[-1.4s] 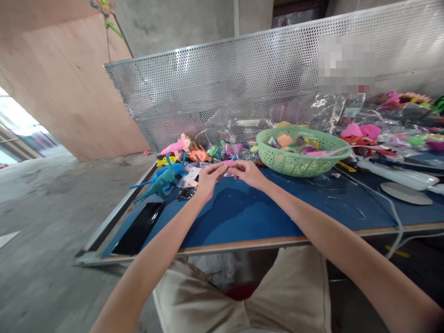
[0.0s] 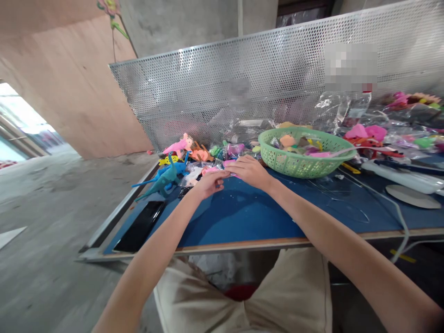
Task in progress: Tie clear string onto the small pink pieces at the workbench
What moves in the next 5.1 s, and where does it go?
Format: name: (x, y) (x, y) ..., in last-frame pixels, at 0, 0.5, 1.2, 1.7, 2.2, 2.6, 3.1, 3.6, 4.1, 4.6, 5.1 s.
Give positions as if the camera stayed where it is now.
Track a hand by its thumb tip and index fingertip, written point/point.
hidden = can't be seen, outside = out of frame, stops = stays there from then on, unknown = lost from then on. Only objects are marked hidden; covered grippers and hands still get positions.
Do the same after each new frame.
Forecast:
thin wire ring with crossbar: (228, 172) (228, 172) (231, 185) (231, 189) (228, 194) (227, 192) (226, 193) (226, 193) (225, 193) (225, 192) (224, 186)
left hand: (230, 174)/(227, 174) (224, 164)/(225, 173) (227, 167)/(229, 165) (230, 168)/(230, 168) (233, 172)/(234, 174) (232, 173)/(233, 177) (232, 172)/(233, 180) (230, 172)/(231, 179) (230, 172)/(230, 179) (227, 169)/(229, 175) (224, 167)/(227, 167)
right hand: (232, 171)/(223, 170) (232, 168)/(227, 169) (230, 168)/(226, 168) (231, 169)/(232, 173) (234, 164)/(230, 165) (233, 164)/(231, 166) (231, 166)/(231, 168) (231, 167)/(229, 166) (232, 169)/(227, 167) (229, 172)/(222, 174) (229, 167)/(230, 168)

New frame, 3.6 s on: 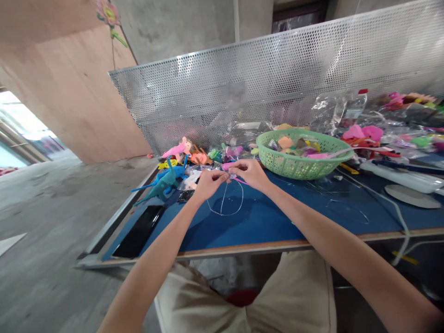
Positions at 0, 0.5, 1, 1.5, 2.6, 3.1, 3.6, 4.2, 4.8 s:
thin wire ring with crossbar: (225, 196) (224, 196) (224, 195) (223, 189) (223, 187) (224, 184) (226, 187) (229, 187) (228, 190)
left hand: (229, 175)/(229, 182) (228, 175)/(229, 182) (226, 173)/(228, 178) (222, 170)/(225, 170) (223, 169)/(226, 170) (224, 170)/(227, 169) (225, 168)/(226, 168) stops
right hand: (229, 170)/(227, 169) (230, 172)/(226, 170) (227, 175)/(221, 178) (228, 170)/(228, 171) (223, 178)/(229, 178) (224, 175)/(229, 172) (227, 172)/(227, 171) (228, 170)/(231, 170) (227, 173)/(226, 180)

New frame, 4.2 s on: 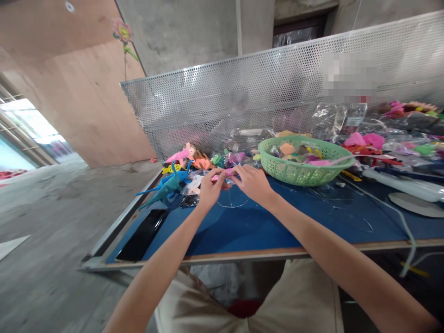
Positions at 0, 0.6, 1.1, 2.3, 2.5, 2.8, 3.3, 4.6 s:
right hand: (231, 175)/(234, 176) (229, 178)/(229, 185) (228, 182)/(229, 183) (232, 181)/(227, 174) (234, 181)/(227, 173) (234, 181)/(230, 170) (232, 180)/(230, 173) (227, 180)/(225, 185)

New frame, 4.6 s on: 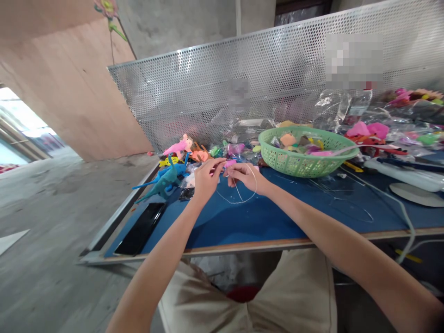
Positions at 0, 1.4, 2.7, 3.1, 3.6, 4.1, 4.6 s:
thin wire ring with crossbar: (236, 184) (223, 165) (234, 172) (232, 171) (227, 164) (227, 160) (225, 161)
left hand: (224, 164)/(227, 161) (211, 156)/(210, 155) (219, 177)/(222, 174) (220, 175)/(221, 172) (215, 167)/(214, 167) (212, 163)/(210, 166) (211, 163)/(209, 165)
right hand: (227, 172)/(225, 177) (232, 164)/(229, 167) (240, 165)/(242, 171) (239, 166)/(239, 171) (239, 162)/(240, 167) (244, 153)/(239, 160) (240, 155)/(236, 154)

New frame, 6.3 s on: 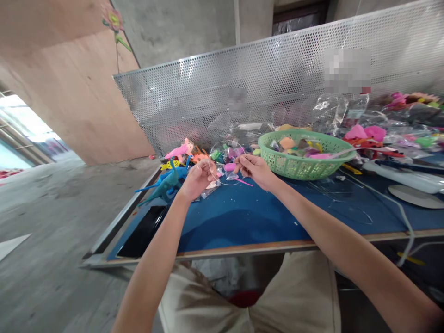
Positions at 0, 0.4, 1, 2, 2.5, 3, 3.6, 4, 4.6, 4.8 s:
left hand: (201, 166)/(213, 167) (195, 160)/(211, 163) (200, 165)/(206, 163) (204, 166)/(207, 163) (206, 165)/(207, 165) (208, 161)/(205, 161) (211, 170)/(216, 164) (211, 173)/(214, 170) (211, 166)/(211, 165) (210, 161)/(209, 163)

